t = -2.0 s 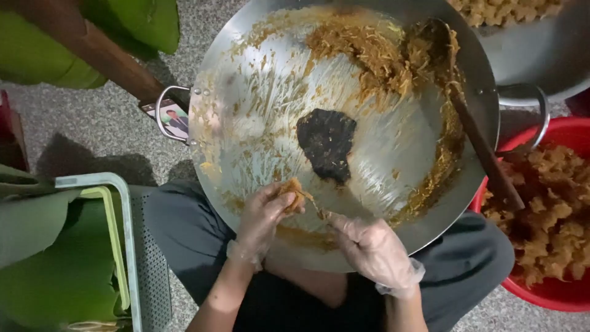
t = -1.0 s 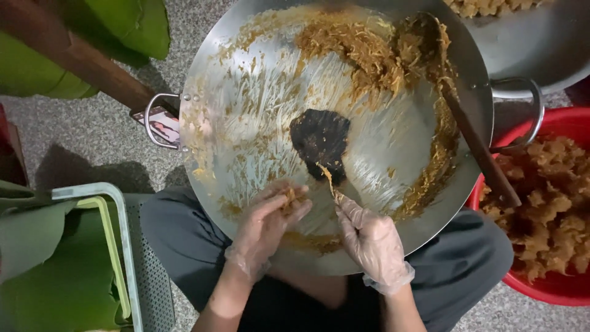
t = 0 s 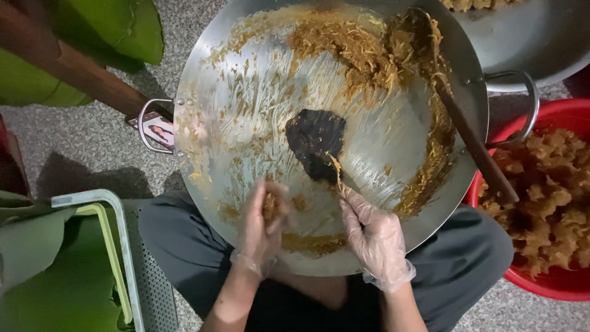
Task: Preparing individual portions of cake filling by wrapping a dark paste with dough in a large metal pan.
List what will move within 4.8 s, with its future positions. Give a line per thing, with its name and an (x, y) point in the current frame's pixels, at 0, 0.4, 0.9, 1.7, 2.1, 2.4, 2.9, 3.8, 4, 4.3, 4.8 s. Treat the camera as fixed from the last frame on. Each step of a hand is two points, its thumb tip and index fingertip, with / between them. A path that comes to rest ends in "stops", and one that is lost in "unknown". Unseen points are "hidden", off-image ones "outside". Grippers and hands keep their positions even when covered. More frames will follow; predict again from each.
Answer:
small metal spoon: (340, 184) (346, 178) (337, 174) (412, 94) (351, 178) (330, 208) (323, 212) (314, 233) (316, 242) (298, 221) (309, 230)
lump of brown filling: (270, 206) (282, 189) hidden hidden hidden hidden hidden hidden hidden hidden hidden
lump of brown filling: hidden hidden hidden hidden (335, 171) (310, 196) (282, 186) (285, 212) (275, 205) (259, 193) (281, 201)
left hand: (260, 181)/(285, 191) (270, 186)/(284, 177) outside (305, 214)/(319, 201) (304, 205)/(307, 205) (293, 196)/(306, 180) (297, 191)/(293, 170) (304, 213)/(307, 202) (303, 204)/(304, 201) (246, 178)/(274, 175) (289, 209)/(301, 174)
right hand: (347, 212)/(343, 190) (352, 207)/(351, 187) (361, 199)/(361, 204) (403, 118)/(410, 114) (352, 183)/(364, 208) (339, 216)/(331, 214) (329, 238)/(323, 222) (324, 247)/(314, 244) (331, 267)/(317, 247) (312, 257)/(301, 222) (320, 243)/(310, 232)

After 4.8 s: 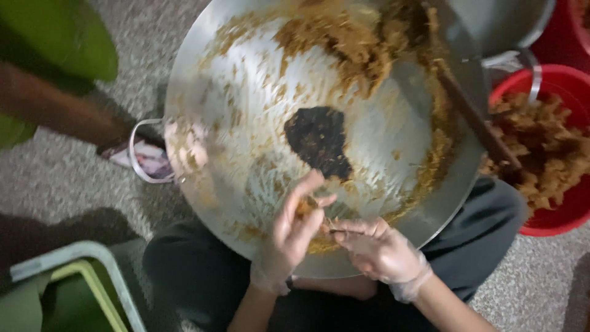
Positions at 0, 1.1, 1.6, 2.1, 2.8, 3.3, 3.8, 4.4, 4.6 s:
small metal spoon: (332, 230) hidden (368, 85) (346, 159) (309, 216) (338, 220) (365, 223) (395, 176) (360, 113)
lump of brown filling: hidden hidden (361, 71) (331, 155) (295, 205) (302, 199) (348, 180) hidden hidden
left hand: (318, 215)/(316, 176) (457, 145)/(469, 102) (271, 163)/(283, 150) (269, 161)/(276, 147) (287, 179)/(305, 170) (305, 210)/(304, 166) (353, 195)/(364, 151) (367, 163)/(380, 137) (252, 164)/(261, 145)
right hand: (347, 240)/(333, 232) (397, 201)/(410, 210) (378, 111)/(374, 109) (350, 167)/(346, 167) (330, 242)/(307, 227) (353, 231)/(338, 224) (373, 238)/(357, 225) (398, 215)/(392, 180) (369, 129)/(368, 105)

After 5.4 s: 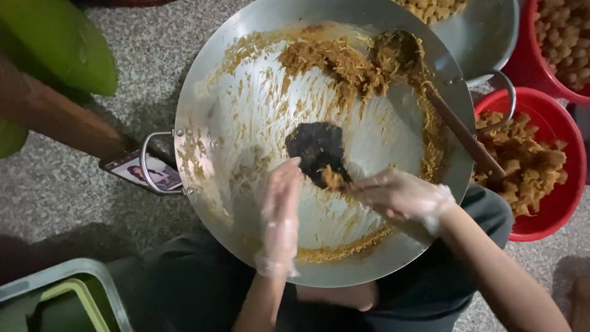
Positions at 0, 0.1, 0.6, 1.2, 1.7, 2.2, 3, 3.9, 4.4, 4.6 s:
small metal spoon: (347, 187) (354, 210) (332, 222) (357, 230) (383, 233) (393, 188) (329, 187) (340, 229) (345, 230) (361, 227)
lump of brown filling: (331, 178) (323, 192) (320, 214) (343, 208) (391, 184) hidden hidden hidden hidden hidden
lump of brown filling: hidden hidden hidden hidden hidden hidden (314, 178) (332, 221) (314, 198) (307, 190)
left hand: (298, 180)/(298, 160) (336, 195)/(322, 163) (313, 190)/(329, 173) (351, 229)/(334, 168) (384, 184)/(398, 165) (443, 214)/(449, 164) (297, 179)/(296, 162) (334, 204)/(340, 184) (327, 206)/(336, 189) (326, 193)/(319, 168)
right hand: (364, 201)/(345, 191) (372, 231)/(360, 226) (357, 254)/(332, 231) (376, 242)/(361, 236) (392, 245)/(376, 242) (391, 196)/(396, 197) (342, 196)/(326, 193) (355, 240)/(340, 236) (361, 240)/(341, 238) (374, 251)/(354, 241)

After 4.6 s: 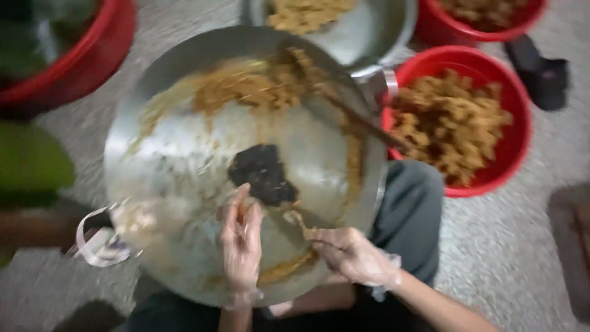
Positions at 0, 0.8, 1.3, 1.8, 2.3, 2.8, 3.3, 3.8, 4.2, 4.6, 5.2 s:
small metal spoon: (305, 231) (308, 148) (277, 115) (292, 125) (268, 177) (253, 203) (260, 230) (249, 236) (255, 202) (277, 203) (245, 237)
lump of brown filling: hidden hidden (270, 104) (278, 115) (254, 175) (211, 210) (218, 218) (211, 227) (223, 218) (217, 225) (209, 236)
left hand: (262, 210)/(249, 189) (183, 205)/(184, 188) (151, 227)/(169, 202) (155, 215)/(171, 194) (162, 214)/(175, 191) (218, 212)/(213, 189) (221, 215)/(230, 187) (209, 233)/(209, 183) (216, 222)/(217, 185) (181, 219)/(205, 236) (192, 216)/(209, 199)
right hand: (321, 249)/(304, 245) (315, 161)/(310, 150) (288, 137)/(287, 116) (315, 138)/(319, 138) (284, 171)/(285, 176) (277, 230)/(260, 206) (276, 239)/(258, 239) (275, 261)/(257, 241) (279, 232)/(257, 204) (297, 230)/(290, 214) (272, 265)/(257, 248)

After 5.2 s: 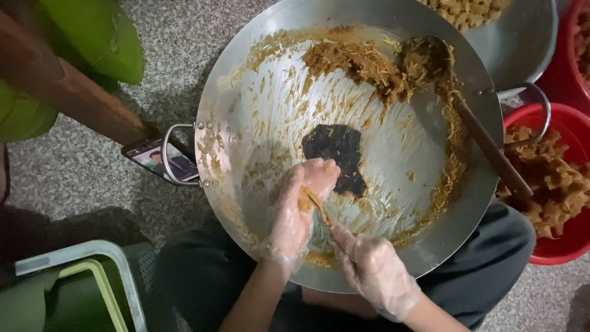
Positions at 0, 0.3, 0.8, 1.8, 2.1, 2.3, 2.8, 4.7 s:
small metal spoon: (324, 214) (339, 206) (333, 215) (378, 190) (384, 188) (372, 191) (399, 108) (346, 173)
lump of brown filling: (306, 200) (317, 197) (321, 204) hidden hidden hidden hidden hidden
left hand: (300, 172)/(318, 164) (310, 178)/(324, 157) (308, 177)/(344, 180) outside outside outside (316, 194)/(335, 159) (288, 161)/(293, 143)
right hand: (342, 252)/(332, 229) (357, 239)/(341, 212) (354, 251)/(338, 217) (382, 218)/(378, 198) (389, 209)/(384, 194) (370, 209)/(368, 195) (405, 130)/(405, 120) (357, 180)/(348, 183)

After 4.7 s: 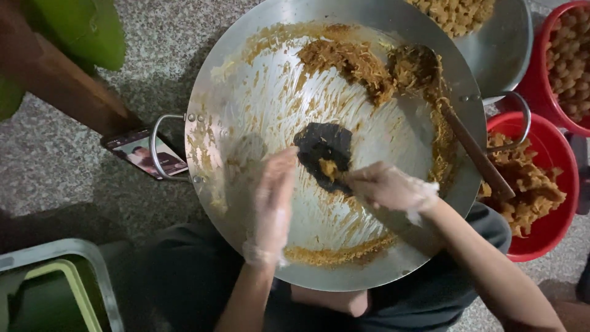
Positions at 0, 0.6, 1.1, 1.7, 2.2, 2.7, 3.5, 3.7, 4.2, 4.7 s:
small metal spoon: (343, 176) (382, 204) (358, 197) (353, 222) (358, 227) (352, 228) (396, 221) (447, 240) (391, 111) (382, 107)
lump of brown filling: (328, 168) (319, 197) (340, 196) (341, 195) (326, 199) (346, 208) outside hidden hidden hidden
left hand: (293, 166)/(296, 147) (337, 206)/(341, 197) (330, 206)/(340, 175) (347, 201)/(349, 180) (333, 201)/(344, 183) (337, 200)/(344, 172) outside outside (306, 181)/(320, 160) (303, 167)/(318, 155)
right hand: (355, 184)/(344, 186) (402, 235)/(373, 204) (381, 230)/(365, 209) (366, 235)/(350, 227) (375, 241)/(361, 232) (362, 245)/(346, 240) (406, 261)/(403, 241) (447, 261)/(437, 254) (394, 132)/(394, 108) (387, 135)/(387, 121)

